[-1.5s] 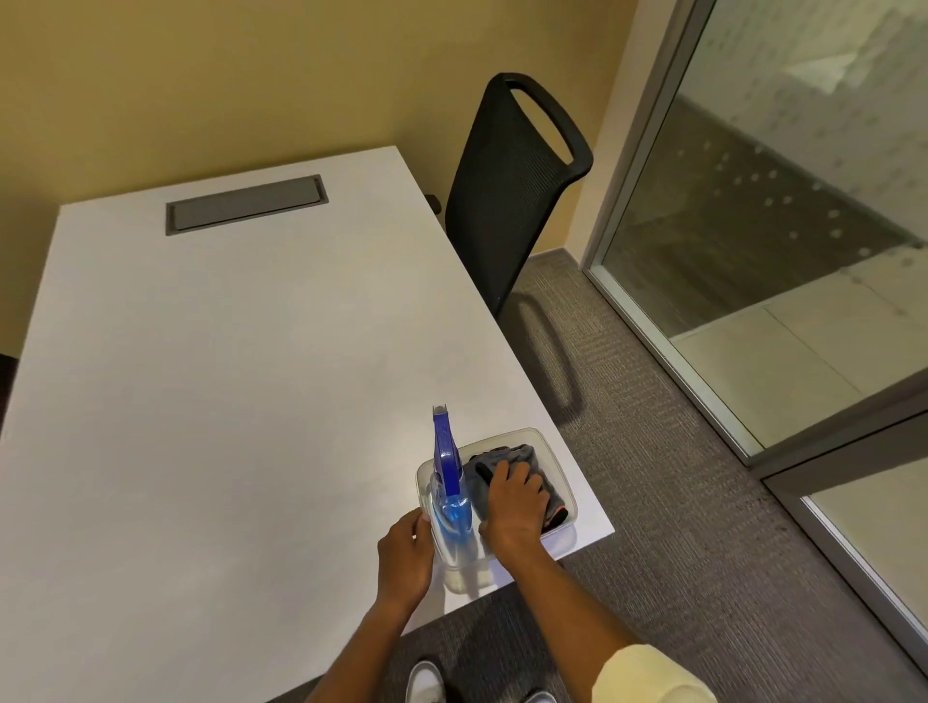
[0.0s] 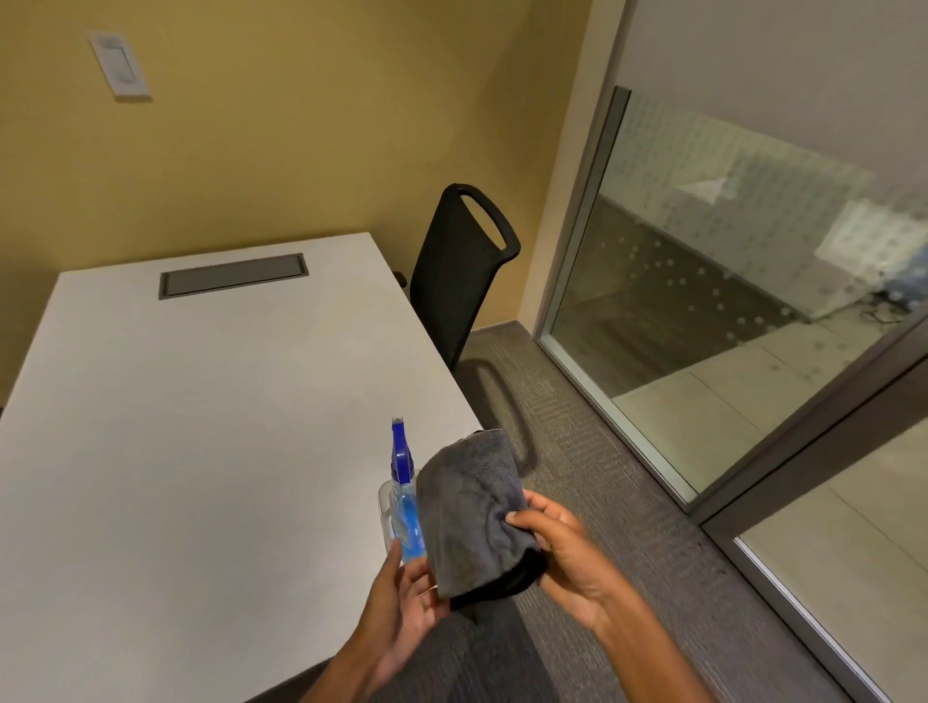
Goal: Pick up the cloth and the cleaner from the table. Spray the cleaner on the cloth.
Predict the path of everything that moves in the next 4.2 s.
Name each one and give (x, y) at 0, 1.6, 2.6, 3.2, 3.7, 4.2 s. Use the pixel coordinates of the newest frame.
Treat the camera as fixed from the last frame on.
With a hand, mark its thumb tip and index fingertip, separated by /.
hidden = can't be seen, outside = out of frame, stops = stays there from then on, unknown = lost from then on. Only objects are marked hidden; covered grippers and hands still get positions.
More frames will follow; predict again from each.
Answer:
gray cloth: (477, 516) (320, 592) (281, 557) (389, 503) (417, 489) (413, 488)
blue spray bottle: (405, 497) (405, 497) (426, 469) (486, 585) (498, 596) (503, 577)
left hand: (405, 537)/(450, 556) (271, 580)/(323, 566) (244, 524)/(315, 503) (369, 472)/(406, 470) (398, 454)/(448, 471) (383, 454)/(436, 458)
right hand: (500, 523)/(487, 498) (423, 518)/(445, 470) (407, 434)/(415, 447) (427, 556)/(434, 509) (440, 570)/(456, 555) (455, 550)/(468, 505)

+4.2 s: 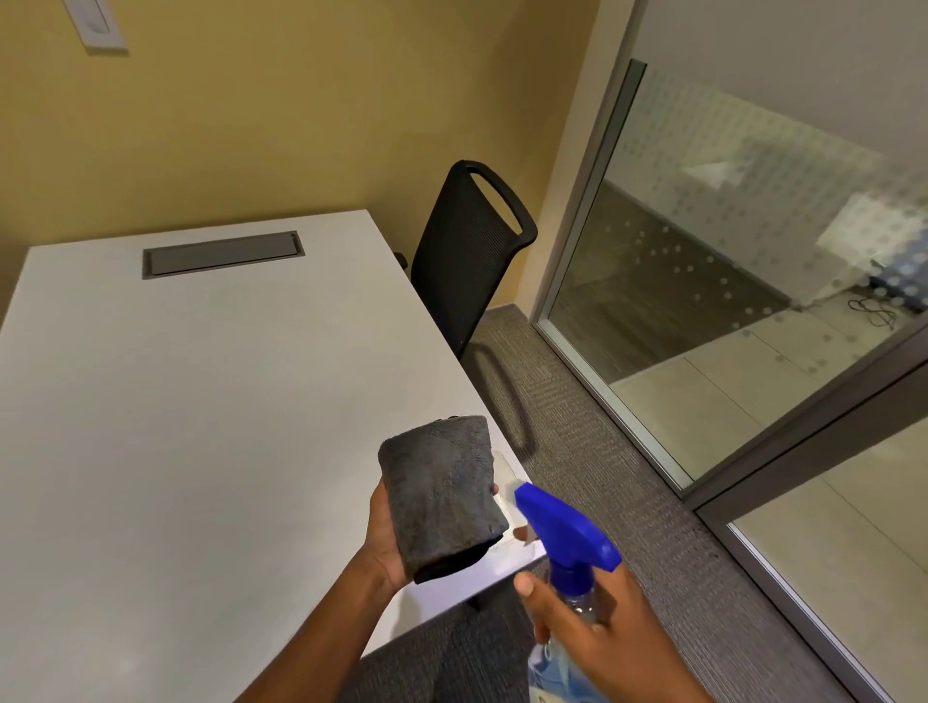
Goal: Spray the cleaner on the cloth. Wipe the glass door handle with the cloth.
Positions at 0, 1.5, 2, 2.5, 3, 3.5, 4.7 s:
gray cloth: (442, 496) (204, 566) (222, 510) (355, 408) (629, 442) outside outside
blue spray bottle: (570, 612) (338, 533) (336, 538) (344, 536) (344, 536) hidden hidden
left hand: (408, 459)/(466, 463) (147, 550)/(224, 517) (170, 495)/(249, 466) (298, 384)/(372, 380) (615, 388)/(674, 424) (893, 480)/outside outside
right hand: (522, 586)/(523, 528) (318, 524)/(329, 515) (320, 541)/(354, 476) (426, 469)/(461, 418) (694, 488)/(673, 465) outside outside

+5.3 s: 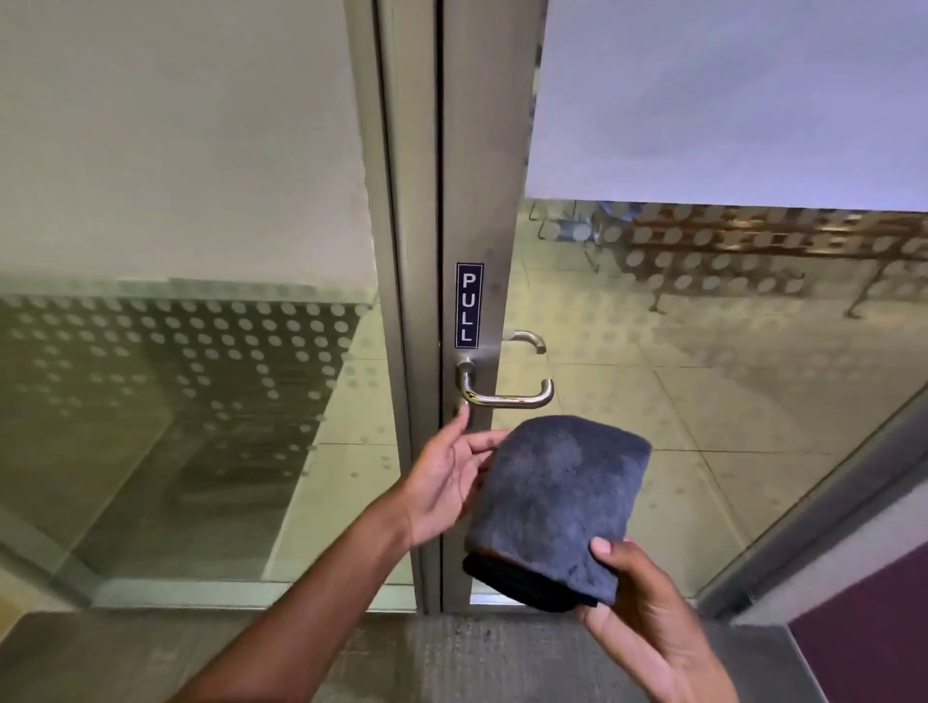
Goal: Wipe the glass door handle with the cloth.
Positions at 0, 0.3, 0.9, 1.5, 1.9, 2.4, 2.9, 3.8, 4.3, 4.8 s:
gray cloth: (555, 509) (591, 427) (546, 351) (493, 270) (489, 268) (481, 341) (487, 250) (490, 248) (484, 355) (482, 243)
left hand: (473, 410)/(526, 443) (484, 283)/(502, 287) (476, 197)/(514, 143) (474, 188)/(519, 140) stops
right hand: (589, 562)/(551, 504) (597, 458)/(588, 413) (551, 348)/(559, 330) (494, 298)/(501, 250) (481, 284)/(480, 254) (459, 366)/(462, 333) (476, 266)/(475, 236) (481, 261)/(486, 236) (476, 379)/(464, 354) (466, 255)/(468, 234)

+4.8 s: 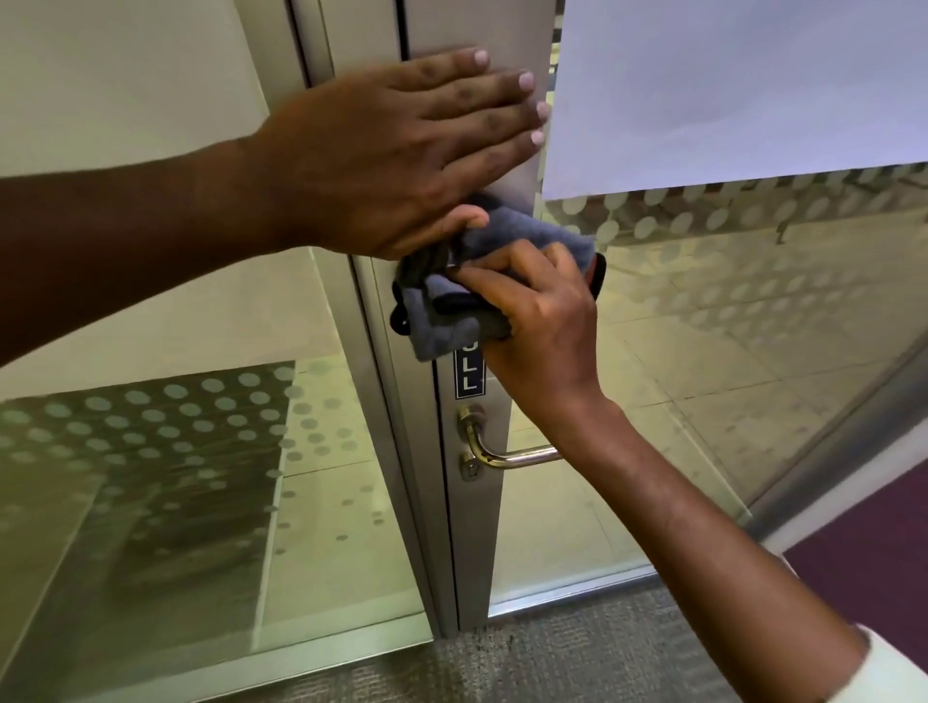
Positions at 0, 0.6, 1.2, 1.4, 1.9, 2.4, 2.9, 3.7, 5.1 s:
gray cloth: (490, 275) (492, 399) (491, 324) (497, 386) (483, 434) (492, 442) (548, 458) (497, 445) (570, 449)
left hand: (489, 204)/(535, 107) (491, 203)/(543, 102) (493, 208)/(540, 108) (492, 207)/(541, 107) (490, 208)/(538, 107) (489, 210)/(534, 104) (488, 203)/(534, 103) (485, 202)/(539, 96) (518, 314)/(573, 255)
right hand: (469, 295)/(468, 265) (491, 421)/(461, 400) (474, 352)/(467, 321) (502, 407)/(469, 384) (447, 486)/(451, 427) (453, 491)/(451, 424) (537, 498)/(511, 478) (466, 489)/(465, 429) (565, 475)/(583, 426)

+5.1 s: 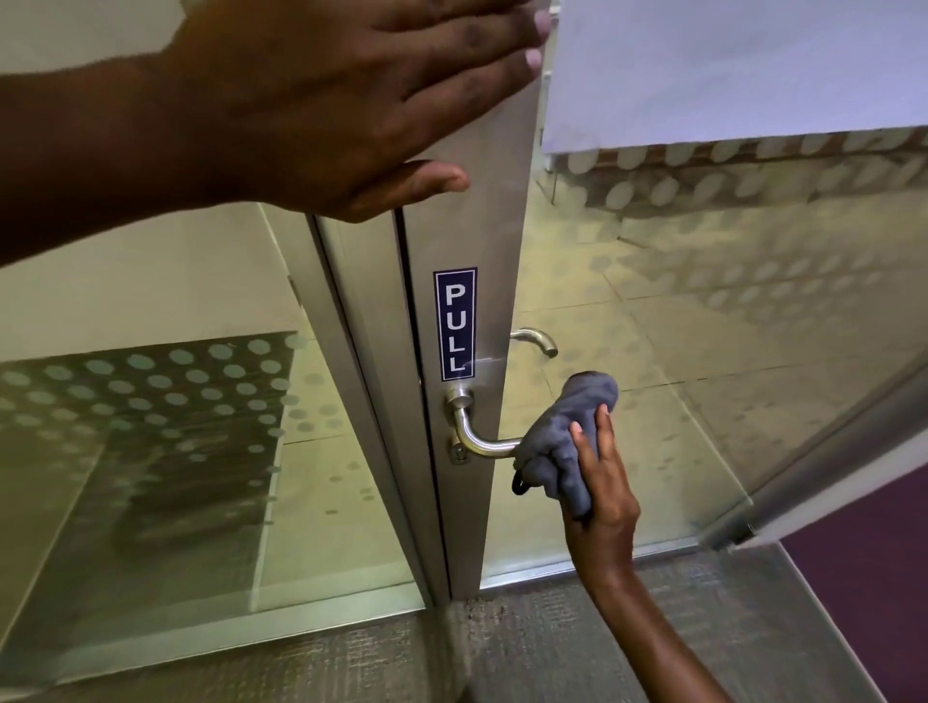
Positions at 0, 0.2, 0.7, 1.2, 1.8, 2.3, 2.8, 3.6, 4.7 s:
gray cloth: (564, 439) (565, 445) (569, 430) (557, 441) (482, 450) (445, 464) (485, 427) (548, 449) (508, 455)
left hand: (505, 292)/(574, 222) (468, 149)/(533, 21) (466, 146)/(530, 3) (464, 148)/(523, 5) (456, 156)/(530, 8) (463, 164)/(540, 3) (466, 163)/outside (466, 159)/(529, 9) (464, 147)/outside
right hand: (558, 465)/(579, 416) (550, 472)/(599, 422) (574, 402)/(595, 385) (563, 415)/(596, 419) (476, 435)/(520, 455) (421, 463)/(470, 454) (468, 449)/(489, 373) (510, 487)/(510, 441) (484, 485)/(476, 435)

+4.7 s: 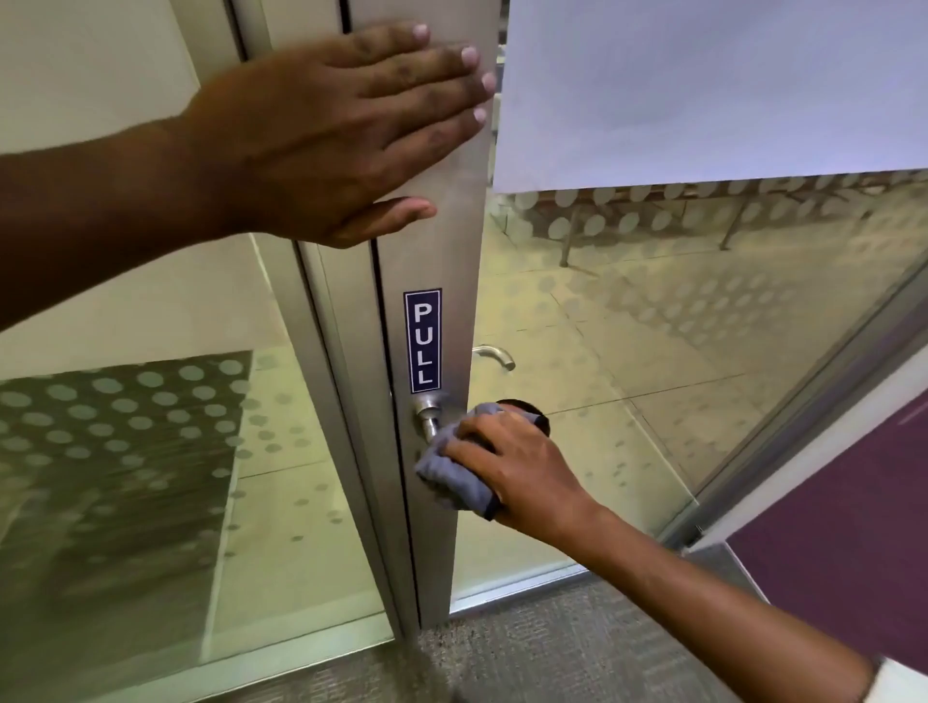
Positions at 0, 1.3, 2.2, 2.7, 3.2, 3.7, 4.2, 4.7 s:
gray cloth: (474, 458) (476, 461) (430, 438) (511, 450) (525, 440) (407, 500) (597, 465) (608, 699)
left hand: (432, 189)/(484, 76) (435, 190)/(483, 76) (433, 181)/(479, 77) (432, 189)/(480, 74) (434, 195)/(484, 78) (441, 196)/(492, 84) (473, 377)/(439, 264) (531, 684)/(481, 574)
right hand: (453, 486)/(444, 442) (479, 449)/(494, 447) (397, 487)/(404, 418) (488, 483)/(485, 432) (525, 449)/(544, 419) (404, 498)/(418, 445) (633, 452)/(604, 428) (690, 640)/(571, 606)

